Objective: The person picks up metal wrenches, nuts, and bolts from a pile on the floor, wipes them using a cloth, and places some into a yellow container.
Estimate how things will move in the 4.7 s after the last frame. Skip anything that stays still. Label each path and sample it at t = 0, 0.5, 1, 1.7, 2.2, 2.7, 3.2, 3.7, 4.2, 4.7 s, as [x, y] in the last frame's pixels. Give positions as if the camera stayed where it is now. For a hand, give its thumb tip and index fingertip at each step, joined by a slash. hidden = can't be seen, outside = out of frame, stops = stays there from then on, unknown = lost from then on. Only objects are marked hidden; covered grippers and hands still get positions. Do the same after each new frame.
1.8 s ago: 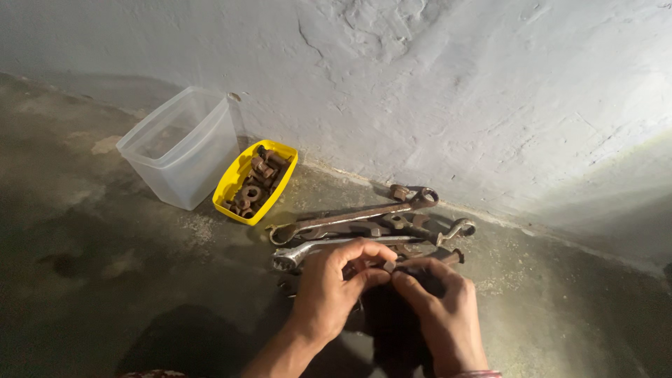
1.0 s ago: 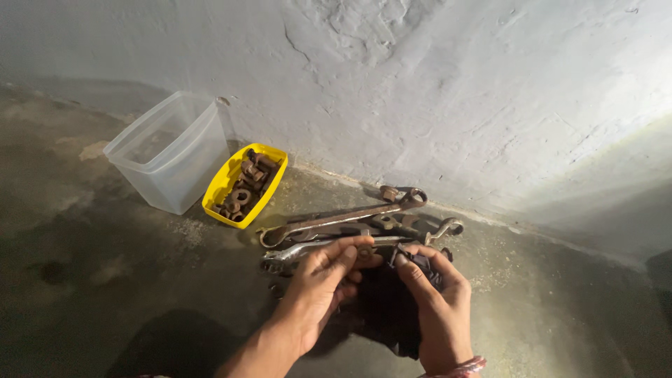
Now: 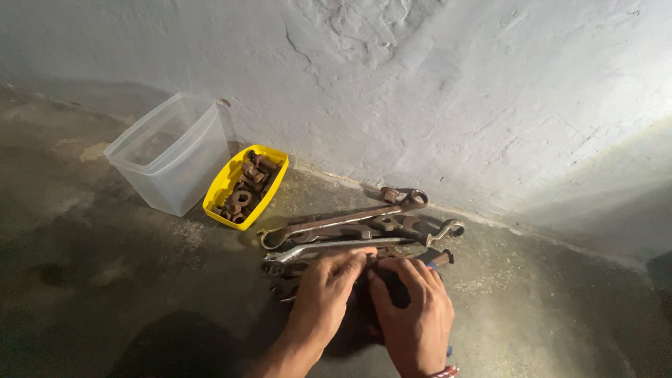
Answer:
dark cloth: [376, 302] [383, 314] [387, 295] [378, 317] [383, 312] [388, 299] [391, 294] [385, 307] [381, 299] [390, 295]
rusty hex nut: [371, 259] [378, 270] [366, 272] [370, 255] [380, 267] [374, 269] [359, 256] [380, 267] [378, 269] [356, 253]
left hand: [362, 256]/[375, 255] [370, 271]/[382, 256] [365, 266]/[370, 283] [364, 260]/[371, 248] [372, 271]/[385, 258] [373, 266]/[374, 262] [350, 244]/[365, 262] [377, 272]/[384, 256] [375, 272]/[379, 260] [345, 246]/[362, 248]
right hand: [375, 277]/[383, 263] [382, 279]/[385, 272] [375, 294]/[374, 276] [390, 272]/[379, 267] [388, 275]/[394, 265] [376, 282]/[384, 267] [396, 269]/[403, 258] [390, 277]/[396, 266] [383, 281]/[391, 268] [403, 268]/[406, 259]

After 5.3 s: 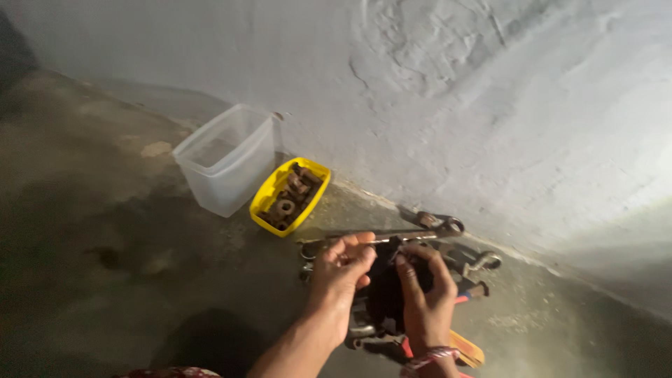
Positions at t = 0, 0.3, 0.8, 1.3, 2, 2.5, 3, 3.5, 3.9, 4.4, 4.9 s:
dark cloth: [386, 289] [355, 289] [341, 298] [342, 300] [341, 302] [341, 300] [341, 301] [342, 300] [342, 300] [339, 295] [393, 307]
rusty hex nut: [364, 252] [345, 253] [305, 229] [288, 217] [280, 215] [285, 219] [290, 215] stops
left hand: [372, 251]/[373, 241] [353, 254]/[353, 245] [310, 228]/[307, 219] [282, 221]/[287, 207] [271, 229]/[273, 215] [281, 217]/[279, 213] [290, 215]/[282, 218] [281, 213]/[280, 208] [275, 213]/[277, 205] [316, 235]/[319, 228] [370, 278]/[378, 264]
right hand: [404, 262]/[407, 252] [353, 261]/[362, 248] [343, 262]/[354, 243] [345, 260]/[355, 245] [345, 260]/[356, 247] [343, 261]/[355, 243] [344, 259]/[355, 246] [344, 260]/[355, 244] [345, 259]/[355, 247] [345, 261]/[355, 245] [397, 286]/[401, 272]

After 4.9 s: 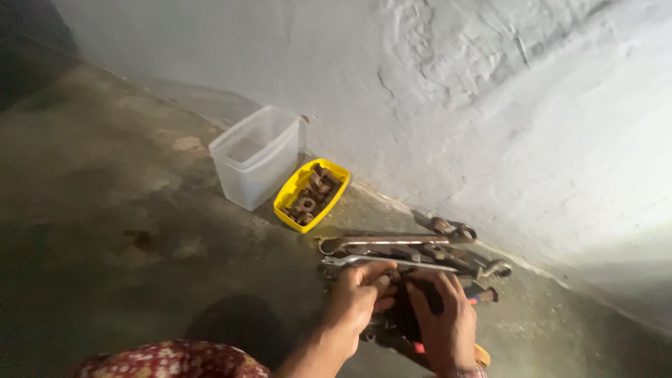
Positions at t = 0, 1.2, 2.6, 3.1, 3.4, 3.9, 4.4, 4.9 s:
dark cloth: [407, 307] [439, 316] [435, 333] [437, 332] [441, 326] [444, 321] [457, 310] [455, 312]
metal hex nut: [391, 277] [427, 287] [429, 271] [437, 279] [429, 278] [436, 281] [439, 286] [436, 271]
left hand: [386, 280]/[394, 268] [424, 284]/[429, 291] [424, 275]/[438, 262] [437, 285]/[442, 268] [412, 288]/[435, 262] [426, 288]/[446, 274] [437, 287]/[442, 283] [430, 273]/[442, 267]
right hand: [412, 287]/[416, 275] [433, 307]/[440, 291] [454, 292]/[447, 287] [448, 294]/[449, 285] [438, 290]/[439, 283] [442, 293]/[446, 283] [450, 298]/[457, 284] [474, 286]/[476, 279]

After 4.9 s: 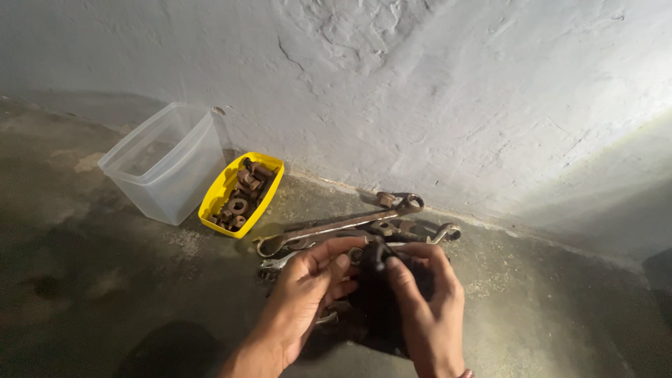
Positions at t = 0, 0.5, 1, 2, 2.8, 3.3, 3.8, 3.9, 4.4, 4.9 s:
dark cloth: [380, 296] [391, 290] [377, 292] [370, 293] [364, 295] [300, 272] [295, 295] stops
metal hex nut: [356, 255] [366, 261] [348, 249] [358, 257] [357, 255] [313, 253] [277, 252] [267, 244] [226, 220] [236, 203]
left hand: [349, 259]/[363, 248] [361, 272]/[369, 251] [348, 265]/[349, 239] [355, 273]/[364, 255] [349, 271]/[362, 254] [289, 238]/[294, 221] [275, 250]/[274, 235] [266, 245]/[264, 230] [230, 228]/[214, 209] [232, 205]/[232, 190]
right hand: [396, 264]/[399, 255] [402, 259]/[409, 249] [387, 268]/[391, 250] [367, 282]/[367, 261] [366, 282]/[369, 262] [310, 249]/[307, 223] [286, 252]/[294, 248] stops

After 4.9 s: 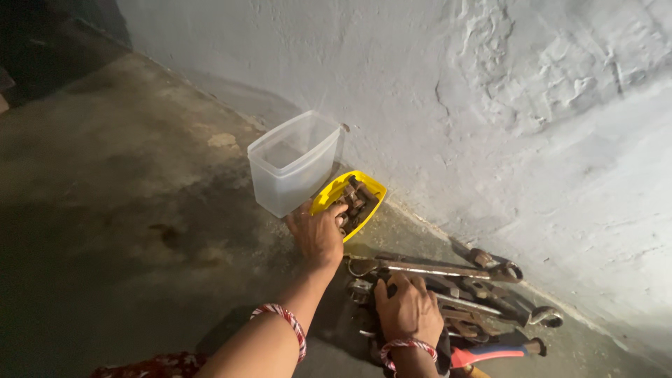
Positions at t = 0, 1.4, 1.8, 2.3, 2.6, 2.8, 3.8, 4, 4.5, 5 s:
dark cloth: [379, 325] [436, 348] [371, 340] [437, 326] outside outside outside outside outside outside
dark metal socket: hidden hidden [428, 250] [408, 273] hidden hidden hidden hidden hidden hidden
left hand: [339, 218]/[342, 205] [450, 276]/[450, 276] [439, 264]/[427, 244] [405, 270]/[408, 269] [478, 342]/[480, 346] [489, 359]/[481, 371] [469, 332]/[473, 334] [492, 341]/[499, 338] [495, 349]/[501, 346] [494, 373]/[502, 349]
right hand: [379, 284]/[392, 283] [385, 297]/[399, 291] [385, 289]/[397, 285] [457, 290]/[461, 287] [497, 362]/[507, 336] outside/[493, 346] [500, 348]/[509, 328] [505, 353]/[509, 336] [513, 361]/[512, 355] [538, 356]/[551, 357]

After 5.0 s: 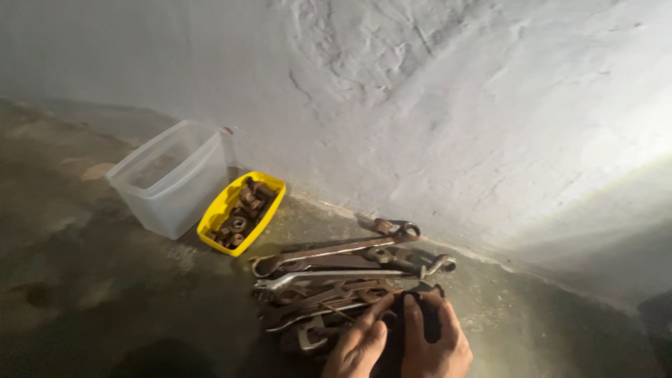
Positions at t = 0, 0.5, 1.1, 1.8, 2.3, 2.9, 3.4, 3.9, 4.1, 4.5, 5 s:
dark cloth: [395, 334] [376, 332] [393, 336] [388, 334] [388, 338] [378, 333] [393, 337] [388, 337] [389, 336] [378, 328] [398, 334]
left hand: [382, 327]/[392, 304] [367, 319]/[373, 300] [378, 319]/[384, 308] [374, 328]/[375, 313] [374, 326]/[375, 313] [352, 305]/[358, 295] [373, 317]/[374, 311] [371, 319]/[371, 321] [373, 322]/[372, 312] [363, 313]/[374, 295] [366, 309]/[380, 301]
right hand: [411, 300]/[424, 297] [390, 298]/[399, 290] [412, 291]/[420, 289] [393, 298]/[408, 289] [393, 302]/[407, 292] [368, 312]/[381, 298] [411, 298]/[425, 290] [391, 305]/[404, 293] [399, 303]/[411, 291] [383, 306]/[395, 290] [418, 293]/[430, 287]

